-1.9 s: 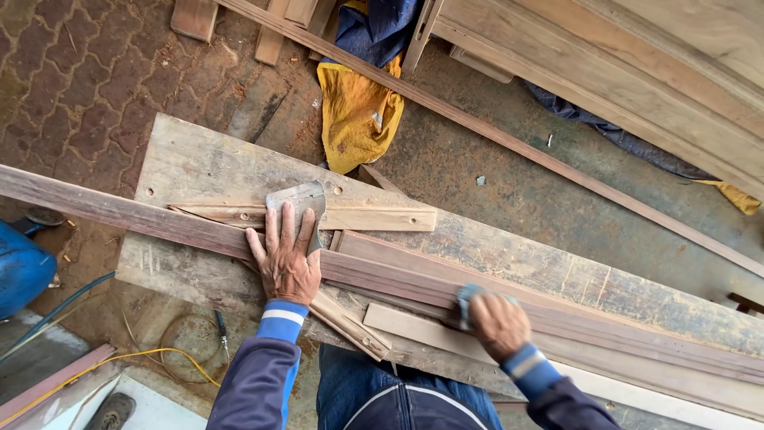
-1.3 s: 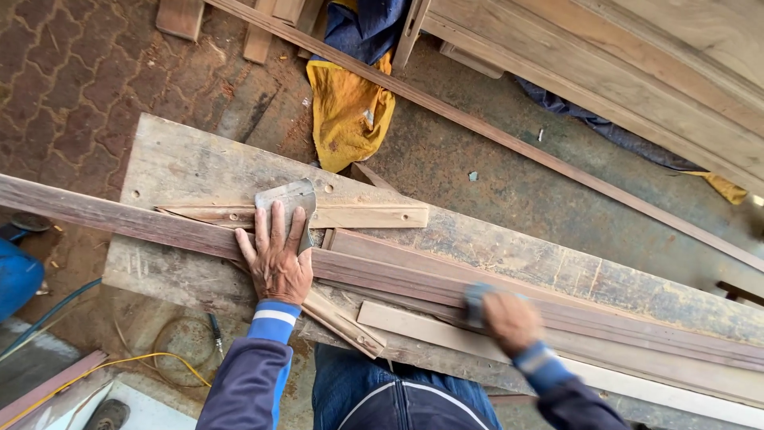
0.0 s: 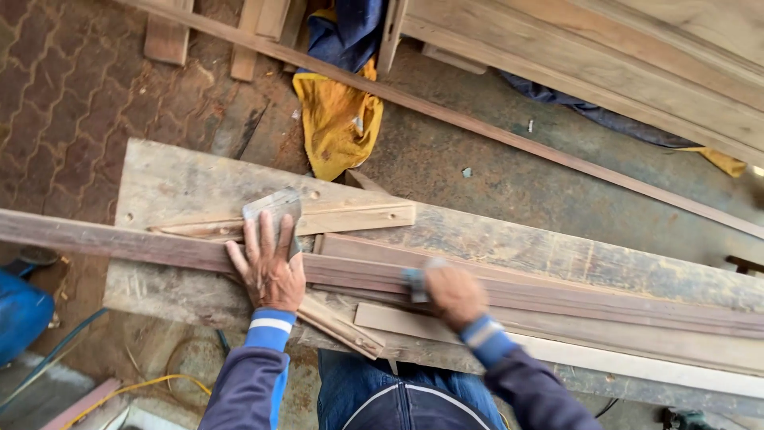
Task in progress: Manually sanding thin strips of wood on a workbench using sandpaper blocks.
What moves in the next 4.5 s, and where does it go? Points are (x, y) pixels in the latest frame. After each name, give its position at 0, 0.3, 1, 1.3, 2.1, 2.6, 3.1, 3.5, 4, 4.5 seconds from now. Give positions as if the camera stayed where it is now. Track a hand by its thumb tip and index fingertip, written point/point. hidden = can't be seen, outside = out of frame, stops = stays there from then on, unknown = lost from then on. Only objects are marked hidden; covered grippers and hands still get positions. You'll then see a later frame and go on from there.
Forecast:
grey sandpaper sheet: (273, 214) (276, 214) (279, 209) (467, 240) (494, 243) (494, 245) (489, 244) stops
blue-grey folded sandpaper: (418, 281) (467, 278) (538, 284) (518, 273) (605, 295) (561, 291) (612, 294) (683, 302) (683, 291) (631, 295)
left hand: (301, 250)/(290, 217) (300, 249)/(293, 217) (308, 240)/(299, 210) (471, 274)/(475, 247) (508, 275)/(507, 249) (509, 274)/(505, 248) (504, 275)/(503, 249) stops
right hand: (435, 283)/(432, 273) (468, 289)/(470, 279) (540, 288)/(544, 286) (532, 280)/(534, 279) (618, 302)/(615, 292) (581, 299)/(577, 289) (619, 300)/(620, 295) (677, 303)/(679, 298) (681, 296)/(683, 291) (641, 297)/(637, 288)

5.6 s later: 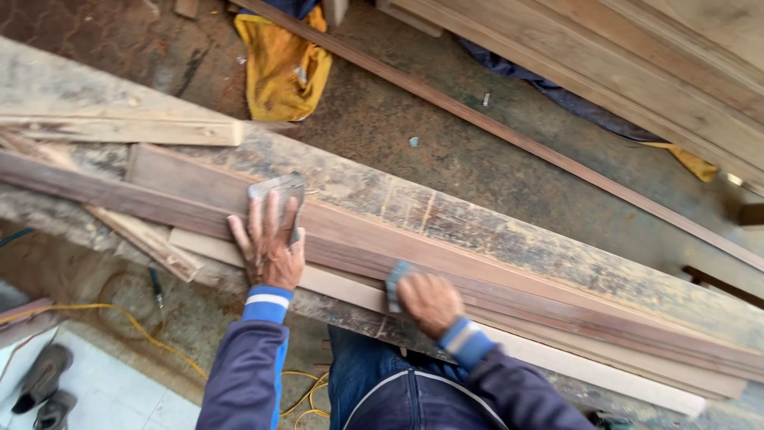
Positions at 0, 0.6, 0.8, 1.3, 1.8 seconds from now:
grey sandpaper sheet: (278, 196) (258, 207) (158, 180) (149, 168) (303, 240)
blue-grey folded sandpaper: (399, 284) (338, 278) (408, 309) (284, 260) (606, 325)
left hand: (301, 231)/(294, 200) (275, 248)/(263, 208) (196, 220)/(174, 183) (180, 216)/(163, 176) (310, 285)/(325, 250)
right hand: (414, 296)/(412, 285) (354, 284)/(350, 276) (408, 309)/(407, 302) (301, 267)/(301, 261) (616, 328)/(614, 339)

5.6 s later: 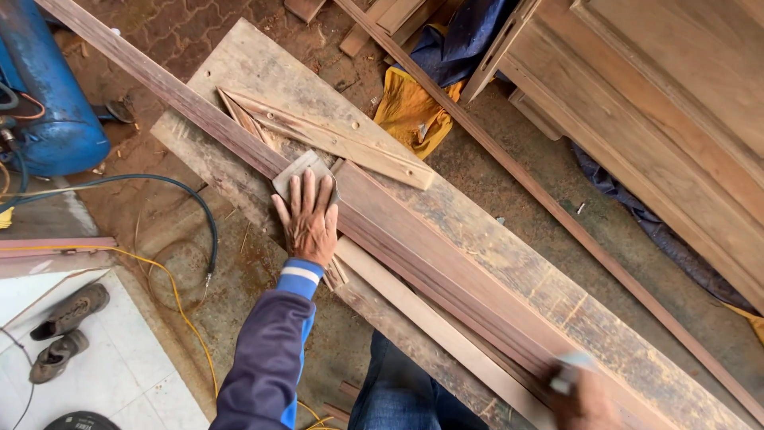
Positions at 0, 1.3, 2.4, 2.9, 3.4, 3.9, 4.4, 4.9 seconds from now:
grey sandpaper sheet: (304, 178) (248, 128) (250, 128) (247, 125) (248, 123) stops
blue-grey folded sandpaper: (572, 369) (363, 233) (411, 268) (381, 247) (306, 189) (319, 197) (378, 250) (456, 287)
left hand: (335, 204)/(325, 175) (282, 155)/(272, 125) (282, 155)/(273, 127) (279, 153)/(272, 126) (279, 153)/(274, 127) (277, 151)/(273, 125) stops
right hand: (557, 406)/(544, 388) (361, 251)/(361, 234) (410, 275)/(407, 260) (386, 263)/(380, 239) (306, 197)/(309, 190) (324, 205)/(326, 197) (377, 260)/(377, 237) (461, 300)/(460, 273)

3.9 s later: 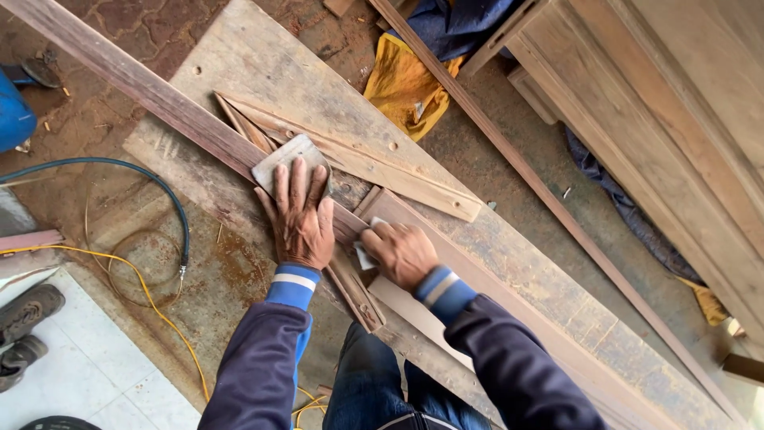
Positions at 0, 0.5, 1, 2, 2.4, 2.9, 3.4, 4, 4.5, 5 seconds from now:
blue-grey folded sandpaper: (369, 242) (429, 296) (523, 346) (581, 387) (463, 306) (452, 300) (427, 289) (420, 270) (397, 282) (419, 301)
left hand: (329, 199)/(322, 166) (331, 201)/(322, 169) (328, 196)/(322, 164) (329, 194)/(317, 157) stops
right hand: (375, 252)/(376, 242) (429, 306)/(429, 282) (525, 357)/(530, 335) (575, 379)/(573, 369) (445, 316)/(464, 292) (436, 316)/(443, 283) (425, 303)/(437, 276) (408, 286)/(413, 255) (390, 300)/(399, 271) (413, 316)/(424, 289)

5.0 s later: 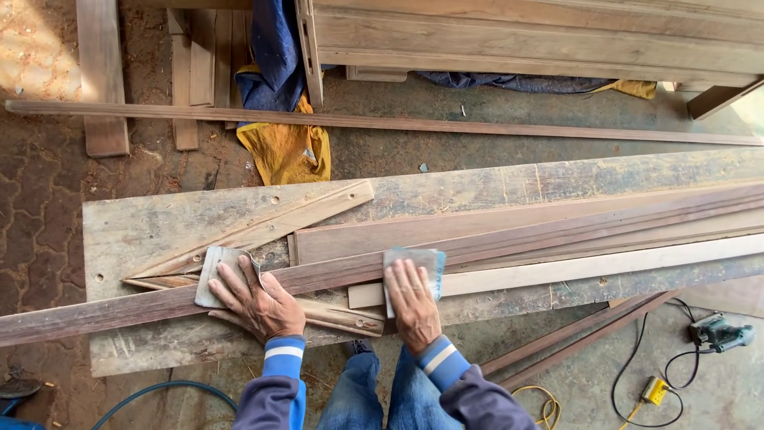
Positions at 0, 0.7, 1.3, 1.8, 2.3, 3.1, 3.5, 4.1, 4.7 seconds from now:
grey sandpaper sheet: (222, 275) (221, 276) (229, 266) (559, 213) (563, 223) (368, 243) (461, 226) (338, 222) (132, 237)
blue-grey folded sandpaper: (413, 275) (531, 255) (617, 215) (639, 194) (638, 194) hidden hidden (570, 215) (283, 251)
left hand: (266, 273)/(243, 255) (265, 274)/(241, 255) (273, 268)/(247, 249) (557, 249)/(568, 214) (568, 251)/(570, 218) (389, 236)/(387, 239) (487, 225)/(462, 214) (372, 239)/(354, 213) (167, 255)/(156, 226)
right hand: (421, 288)/(406, 263) (503, 265)/(501, 248) (602, 229)/(602, 207) (620, 213)/(621, 189) (620, 212)/(622, 188) unknown

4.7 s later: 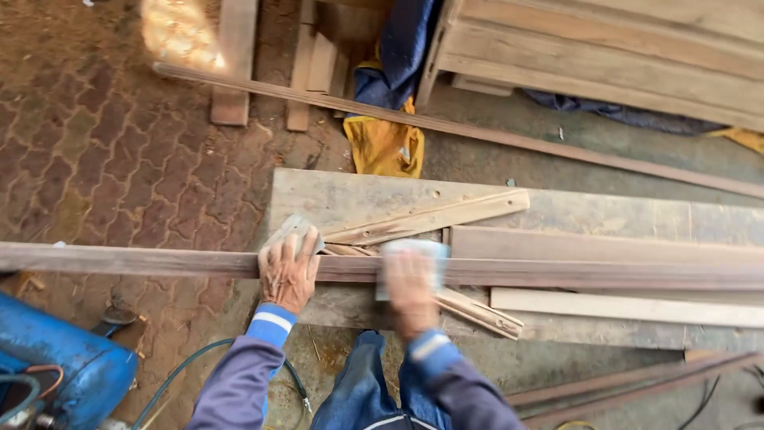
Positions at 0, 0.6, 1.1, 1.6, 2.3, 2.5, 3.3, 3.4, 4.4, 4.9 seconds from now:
grey sandpaper sheet: (292, 236) (284, 238) (282, 233) (280, 231) (283, 229) (282, 231) (278, 226) (266, 232) (537, 235) (517, 213)
blue-grey folded sandpaper: (413, 264) (353, 276) (407, 263) (440, 262) (444, 285) (445, 283) (548, 250) (618, 243) (667, 240) (617, 246)
left hand: (317, 256)/(313, 229) (305, 261)/(304, 232) (303, 259)/(303, 231) (301, 256)/(302, 228) (302, 259)/(302, 231) (302, 259)/(302, 231) (295, 255)/(292, 228) (289, 258)/(282, 232) (558, 253)/(538, 232) (531, 244)/(534, 215)
right hand: (409, 290)/(390, 256) (364, 290)/(352, 264) (392, 269)/(390, 255) (428, 276)/(425, 255) (435, 298)/(433, 277) (430, 294)/(432, 272) (538, 269)/(538, 243) (596, 257)/(599, 231) (650, 258)/(655, 235) (603, 268)/(607, 239)

